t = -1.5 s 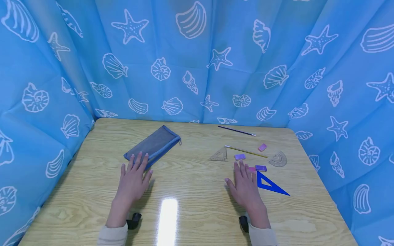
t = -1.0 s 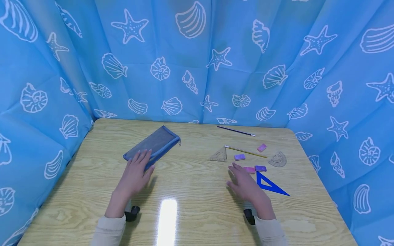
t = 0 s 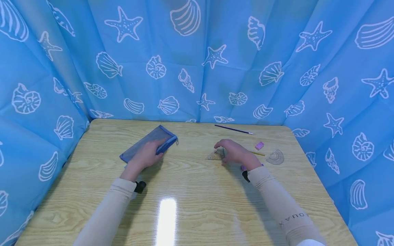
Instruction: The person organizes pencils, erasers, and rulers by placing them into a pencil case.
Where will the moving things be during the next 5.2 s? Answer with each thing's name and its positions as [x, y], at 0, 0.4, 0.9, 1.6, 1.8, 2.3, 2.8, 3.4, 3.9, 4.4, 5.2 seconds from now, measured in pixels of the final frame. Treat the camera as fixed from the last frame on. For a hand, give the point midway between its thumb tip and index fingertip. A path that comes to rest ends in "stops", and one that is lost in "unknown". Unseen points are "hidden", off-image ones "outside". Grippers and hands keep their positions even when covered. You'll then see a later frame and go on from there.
blue mesh pencil case: [149, 146] [149, 145] [149, 145] [154, 146] [158, 146] [157, 143] stops
left hand: [170, 146] [167, 152] [163, 154] [160, 146] [159, 145] [156, 140] stops

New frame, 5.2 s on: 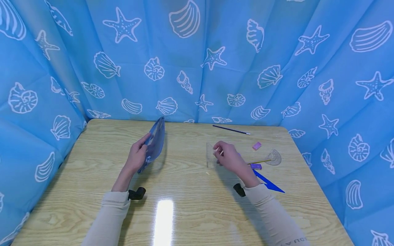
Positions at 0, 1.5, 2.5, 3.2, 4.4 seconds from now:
clear triangle ruler: [211, 154] [202, 154] [190, 145] [181, 135] [173, 134]
right hand: [216, 151] [207, 152] [196, 143] [187, 132] [178, 128]

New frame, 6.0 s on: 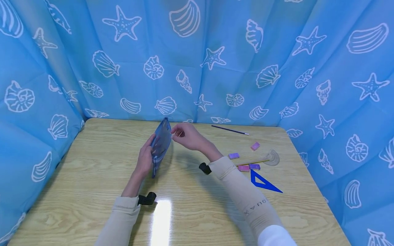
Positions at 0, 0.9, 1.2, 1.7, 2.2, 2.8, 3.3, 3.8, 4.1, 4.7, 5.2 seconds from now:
light purple eraser: [233, 156] [233, 156] [233, 156] [233, 156] [233, 156] [233, 156] [229, 157] [226, 154] [223, 154] [215, 153] [207, 152]
right hand: [176, 135] [196, 153] [205, 154] [225, 153] [238, 153] [235, 155] [231, 157] [228, 154] [225, 154] [217, 154] [209, 153]

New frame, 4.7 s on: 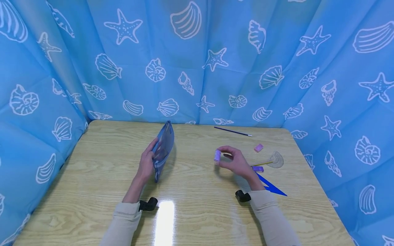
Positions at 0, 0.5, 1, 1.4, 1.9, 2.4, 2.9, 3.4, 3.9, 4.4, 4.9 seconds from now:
light purple eraser: [217, 155] [209, 155] [200, 155] [194, 152] [188, 145] [180, 139] [177, 138] [176, 137] [174, 136] hidden hidden
right hand: [219, 156] [211, 155] [202, 155] [197, 154] [191, 146] [184, 140] [181, 139] [179, 138] stops

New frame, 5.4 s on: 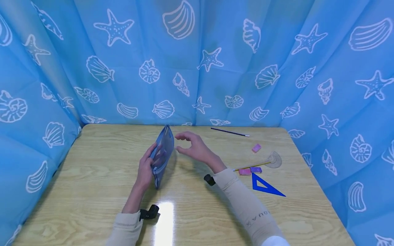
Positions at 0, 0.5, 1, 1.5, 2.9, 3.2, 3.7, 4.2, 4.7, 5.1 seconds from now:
dark blue pencil: [230, 132] [230, 132] [230, 132] [230, 132] [229, 132] [229, 136] [225, 142] [226, 144] [226, 143] [222, 144]
right hand: [180, 141] [187, 145] [203, 148] [220, 143] [230, 133] [229, 136] [225, 142] [224, 141] [223, 137] [222, 137]

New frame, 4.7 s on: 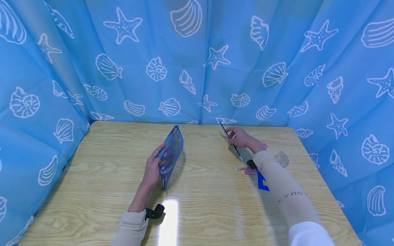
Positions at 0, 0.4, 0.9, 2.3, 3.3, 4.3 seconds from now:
dark blue pencil: [231, 141] [228, 143] [225, 144] [203, 140] [180, 138] [172, 148]
right hand: [229, 136] [227, 136] [226, 136] [206, 134] [184, 131] [175, 142]

